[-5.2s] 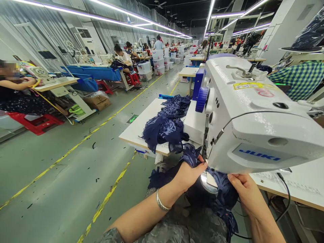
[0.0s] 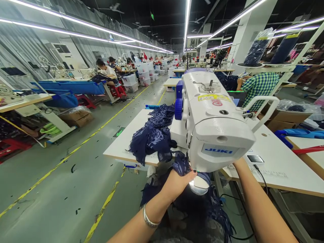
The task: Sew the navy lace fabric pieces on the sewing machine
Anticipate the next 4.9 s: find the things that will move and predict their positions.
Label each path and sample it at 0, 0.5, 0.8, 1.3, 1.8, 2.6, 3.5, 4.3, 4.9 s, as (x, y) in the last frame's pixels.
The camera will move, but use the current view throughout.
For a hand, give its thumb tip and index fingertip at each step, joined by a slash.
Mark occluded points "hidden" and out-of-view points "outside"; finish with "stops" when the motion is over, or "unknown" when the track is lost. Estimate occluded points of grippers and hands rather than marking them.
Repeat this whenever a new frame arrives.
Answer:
left hand: (197, 172)/(194, 165) (198, 173)/(195, 169) (198, 173)/(195, 171) (199, 173)/(195, 171) (200, 172)/(197, 171) (202, 169)/(199, 159) (194, 170)/(191, 165) (193, 169)/(190, 168) (192, 170)/(188, 168)
right hand: (221, 137)/(219, 135) (215, 169)/(212, 171) (210, 173)/(208, 168) (208, 178)/(206, 179) (207, 177)/(204, 177) (203, 170)/(200, 164) (211, 172)/(207, 162) (213, 175)/(208, 165) (210, 173)/(206, 166)

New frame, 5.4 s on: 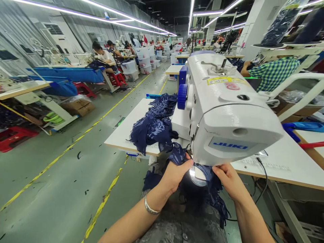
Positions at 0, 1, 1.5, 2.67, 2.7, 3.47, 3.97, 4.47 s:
navy lace garment piece: (197, 189) (198, 190) (197, 184) (197, 185) (198, 185) (194, 196) (188, 202) (198, 201)
left hand: (192, 160)/(189, 159) (193, 161)/(191, 159) (189, 156)/(186, 156) (184, 160)/(183, 163) (184, 161)/(183, 164) (205, 194)/(199, 207) (191, 182)/(200, 211) unknown
right hand: (212, 166)/(207, 156) (213, 165)/(211, 163) (210, 163)/(211, 163) (214, 172)/(213, 172) (215, 176)/(215, 175) (201, 192)/(193, 187) (205, 197)/(202, 200) (216, 197)/(212, 199)

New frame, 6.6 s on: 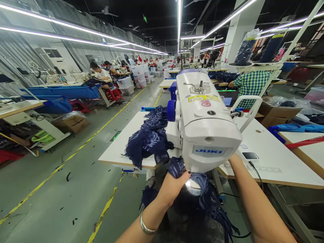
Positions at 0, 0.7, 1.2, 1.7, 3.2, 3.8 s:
left hand: (191, 171)/(188, 160) (192, 172)/(191, 167) (193, 173)/(190, 172) (196, 172)/(190, 171) (187, 168)/(185, 168) (187, 167)/(186, 166)
right hand: (212, 135)/(211, 133) (208, 171)/(205, 171) (204, 178)/(202, 177) (204, 177)/(200, 176) (207, 172)/(200, 165) (208, 172)/(202, 170)

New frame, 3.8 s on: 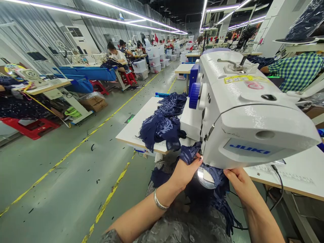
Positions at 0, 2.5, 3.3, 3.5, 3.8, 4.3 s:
navy lace garment piece: (205, 191) (206, 199) (202, 199) (202, 200) (202, 198) (201, 201)
left hand: (202, 158)/(200, 157) (185, 173)/(192, 183) (196, 185)/(198, 200) (196, 183)/(199, 190) (200, 192)/(194, 203) (184, 170)/(184, 173)
right hand: (223, 167)/(216, 164) (242, 205)/(239, 206) (210, 193)/(205, 186) (216, 205)/(211, 199) (217, 202)/(213, 200) (224, 202)/(230, 216)

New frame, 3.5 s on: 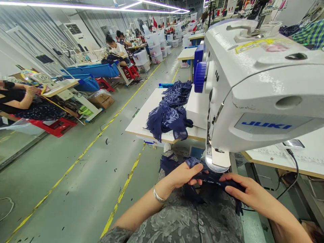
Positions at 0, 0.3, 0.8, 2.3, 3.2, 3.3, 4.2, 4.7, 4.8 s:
navy lace garment piece: (210, 182) (211, 181) (209, 183) (210, 177) (213, 177) stops
left hand: (204, 167)/(207, 174) (208, 175)/(202, 185) (191, 156)/(192, 158) (210, 157)/(208, 157) (211, 148)/(208, 145) (211, 148)/(210, 143) (214, 151)/(211, 148) (216, 149)/(212, 148) (217, 150)/(212, 149)
right hand: (225, 187)/(220, 182) (225, 184)/(222, 182) (233, 184)/(239, 196) (229, 171)/(232, 184) (239, 142)/(235, 146) (244, 134)/(238, 137) unknown

